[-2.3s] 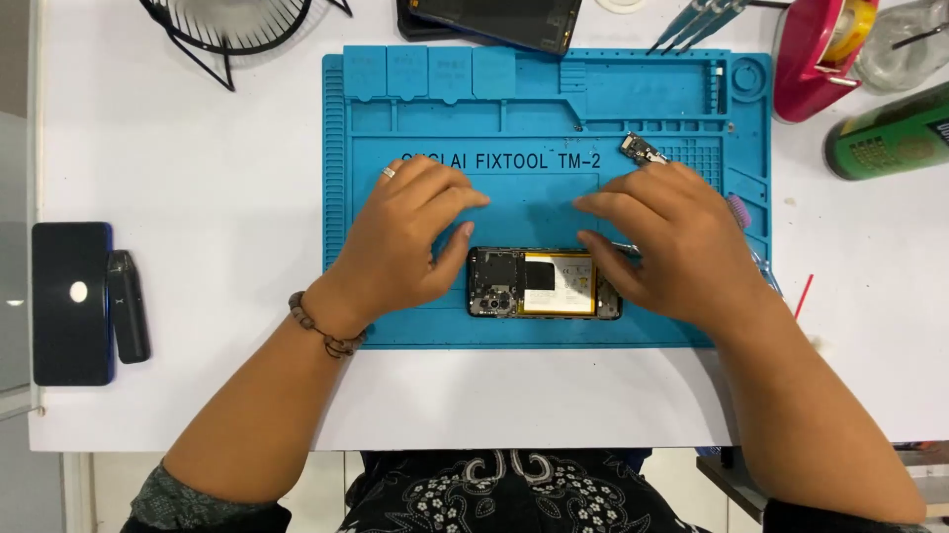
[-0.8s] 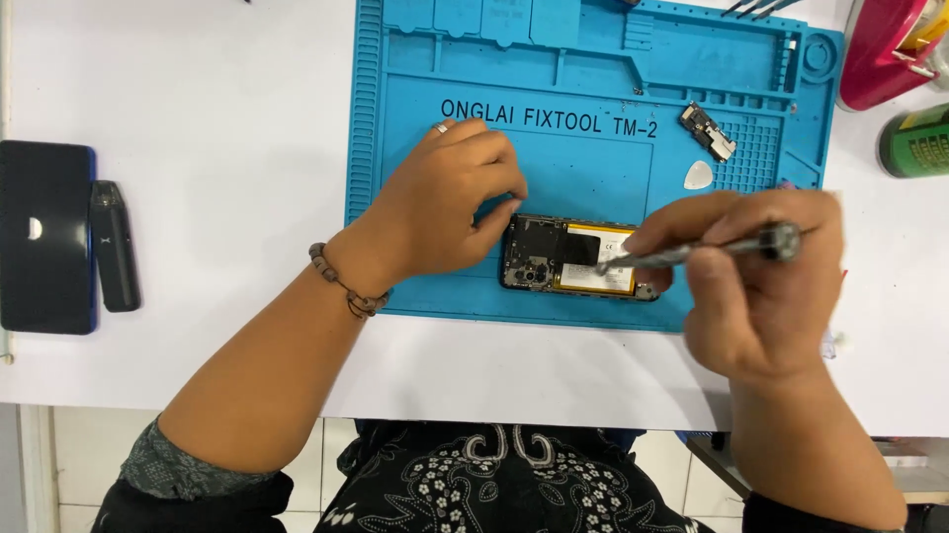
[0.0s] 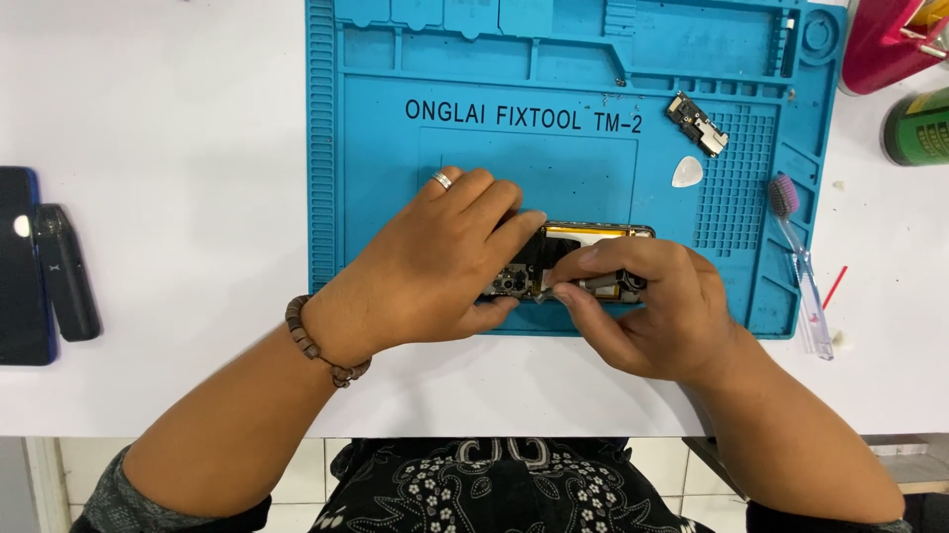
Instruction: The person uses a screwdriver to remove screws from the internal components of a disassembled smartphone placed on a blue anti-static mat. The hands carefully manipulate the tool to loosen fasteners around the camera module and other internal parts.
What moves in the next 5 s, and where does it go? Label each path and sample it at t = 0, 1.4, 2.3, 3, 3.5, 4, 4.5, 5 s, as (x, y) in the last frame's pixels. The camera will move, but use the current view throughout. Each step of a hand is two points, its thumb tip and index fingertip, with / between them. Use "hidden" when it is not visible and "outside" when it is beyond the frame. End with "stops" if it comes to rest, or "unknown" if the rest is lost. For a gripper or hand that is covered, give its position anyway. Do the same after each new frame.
opened smartphone with exposed battery: (566, 262) (568, 258) (566, 258) (567, 195) (570, 178) stops
silver precision screwdriver: (593, 286) (572, 288) (577, 295) (578, 215) (590, 207) stops
left hand: (515, 307)/(533, 227) (514, 302)/(532, 224) (515, 297)/(535, 221) (516, 231)/(517, 178) (517, 216)/(523, 151) (516, 217)/(529, 146) (512, 221)/(518, 141) (509, 220)/(521, 166)
right hand: (561, 286)/(590, 259) (534, 309)/(581, 282) (533, 310)/(581, 271) (542, 228)/(584, 179) (549, 210)/(596, 182) (548, 221)/(612, 169) (578, 215)/(604, 168) (561, 212)/(598, 188)

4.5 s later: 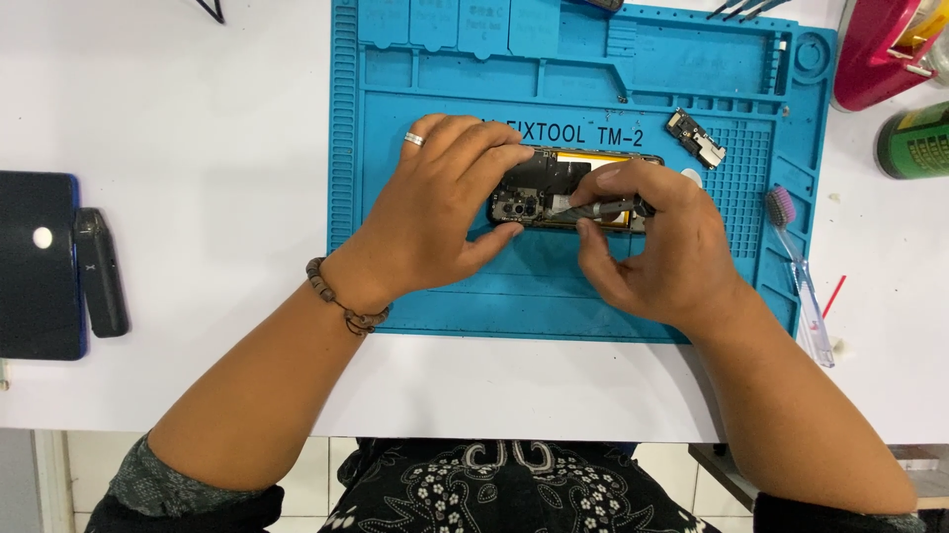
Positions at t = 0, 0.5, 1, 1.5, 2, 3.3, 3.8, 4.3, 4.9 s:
left hand: (520, 229)/(526, 154) (517, 228)/(529, 176) (538, 221)/(525, 233) (539, 228)/(528, 232) (536, 234)/(535, 228) (534, 239)/(531, 230) (534, 242)/(535, 231) stops
right hand: (582, 222)/(606, 179) (566, 220)/(601, 198) (564, 214)/(611, 193) (556, 229)/(619, 186) (569, 226)/(612, 179) (573, 230)/(614, 181) (594, 225)/(615, 187) (585, 216)/(620, 182) (583, 218)/(617, 187)

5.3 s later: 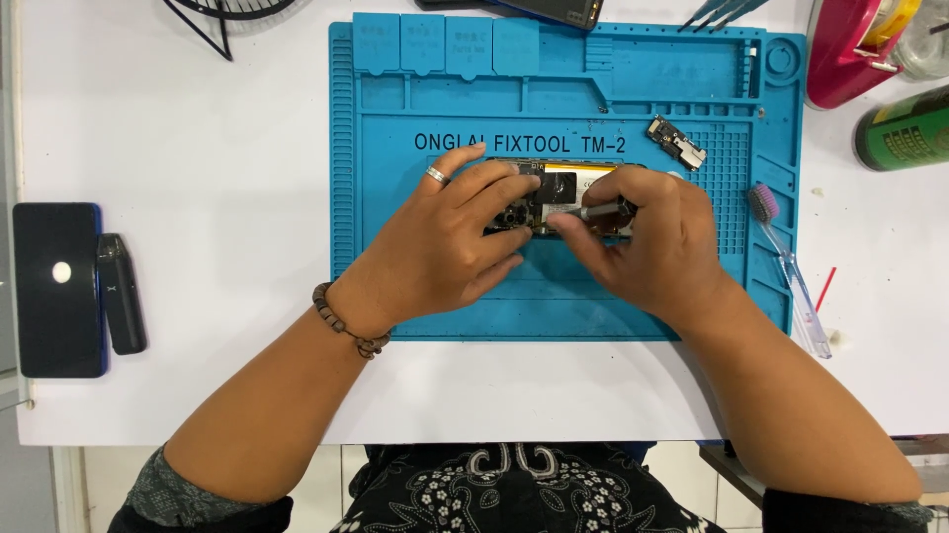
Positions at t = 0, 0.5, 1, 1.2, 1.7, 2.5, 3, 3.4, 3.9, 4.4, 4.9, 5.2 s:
right hand: (552, 223)/(601, 193) (556, 247)/(611, 186) (565, 236)/(606, 193) (564, 223)/(611, 193) (553, 239)/(603, 195) (563, 221)/(603, 191) (550, 234)/(602, 194) (580, 228)/(595, 199) (568, 220)/(601, 185) (562, 216)/(606, 190) (551, 235)/(599, 190) (562, 222)/(596, 191)

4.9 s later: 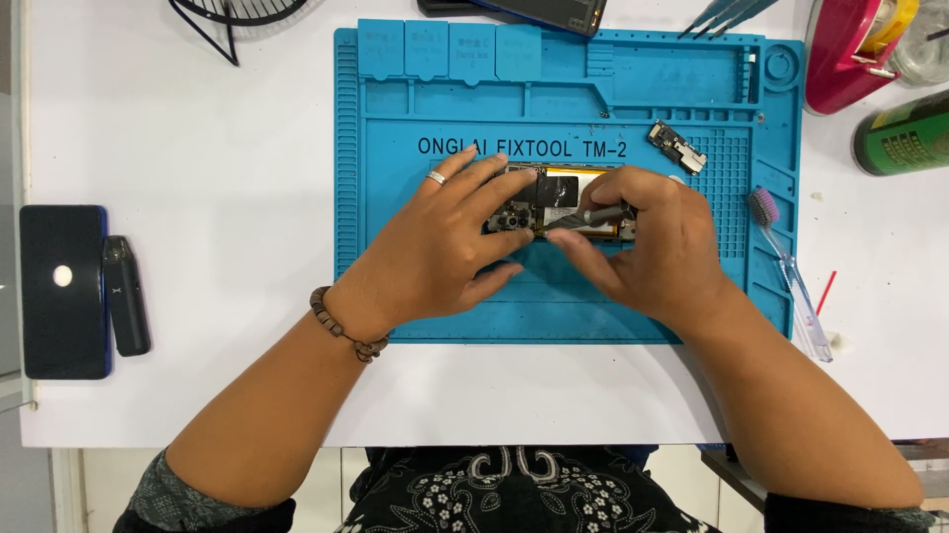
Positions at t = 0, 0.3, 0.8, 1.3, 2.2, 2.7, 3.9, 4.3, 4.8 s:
silver precision screwdriver: (587, 218) (587, 217) (590, 214) (581, 221) (593, 214) (589, 214) (616, 186) (786, 121) (761, 136)
left hand: (523, 267)/(530, 236) (521, 269)/(528, 239) (521, 267)/(528, 238) (521, 267)/(528, 238) (521, 269)/(531, 239) (521, 270)/(528, 240) (531, 232)/(523, 231) (533, 195)/(518, 204) (599, 128)/(598, 122)
right hand: (554, 237)/(602, 193) (566, 225)/(599, 194) (557, 227)/(611, 194) (575, 233)/(593, 198) (559, 225)/(611, 193) (580, 228)/(604, 192) (600, 197)/(652, 159) (771, 109)/(849, 105) (741, 129)/(826, 113)

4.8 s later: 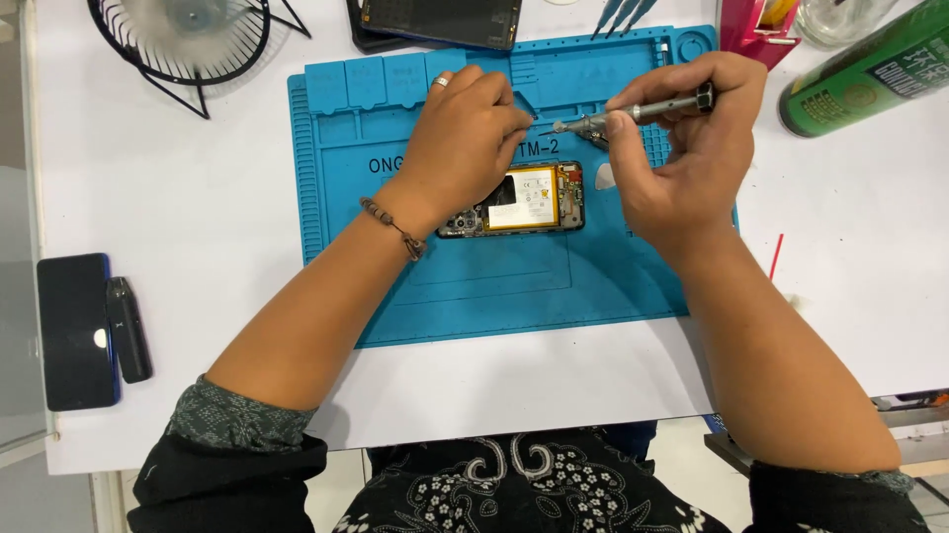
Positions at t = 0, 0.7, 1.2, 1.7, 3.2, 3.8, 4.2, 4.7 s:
opened smartphone with exposed battery: (512, 200) (512, 200) (493, 199) stops
silver precision screwdriver: (629, 114) (518, 196) (501, 205) (491, 217) (501, 210) stops
left hand: (527, 131)/(526, 125) (446, 245)/(442, 163) (443, 242)/(442, 172) (442, 241)/(444, 180) (456, 234)/(447, 171) (458, 235)/(440, 167) (457, 236)/(440, 165) (457, 235)/(445, 175)
right hand: (616, 111)/(671, 85) (497, 212)/(522, 175) (488, 215)/(509, 181) (458, 232)/(490, 199) (480, 219)/(500, 190) (484, 219)/(503, 189) (481, 230)/(501, 186) (493, 224)/(497, 187)

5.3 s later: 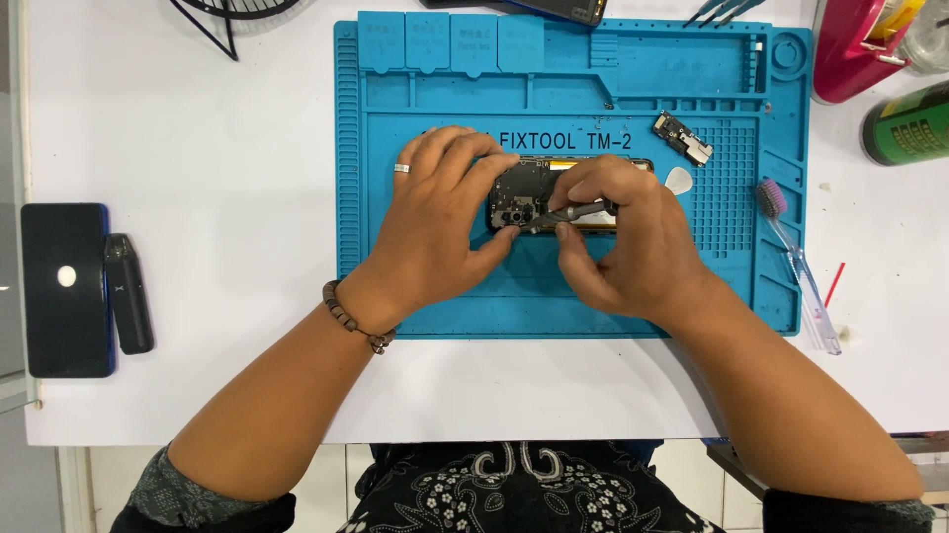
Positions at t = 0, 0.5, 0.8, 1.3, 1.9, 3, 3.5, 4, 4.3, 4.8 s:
right hand: (567, 227)/(580, 192) (564, 218)/(589, 185) (540, 231)/(588, 186) (565, 221)/(588, 193) (548, 215)/(590, 192) (562, 224)/(585, 196) (554, 219)/(590, 187) (541, 233)/(590, 189) (564, 218)/(591, 188) (548, 220)/(593, 188)

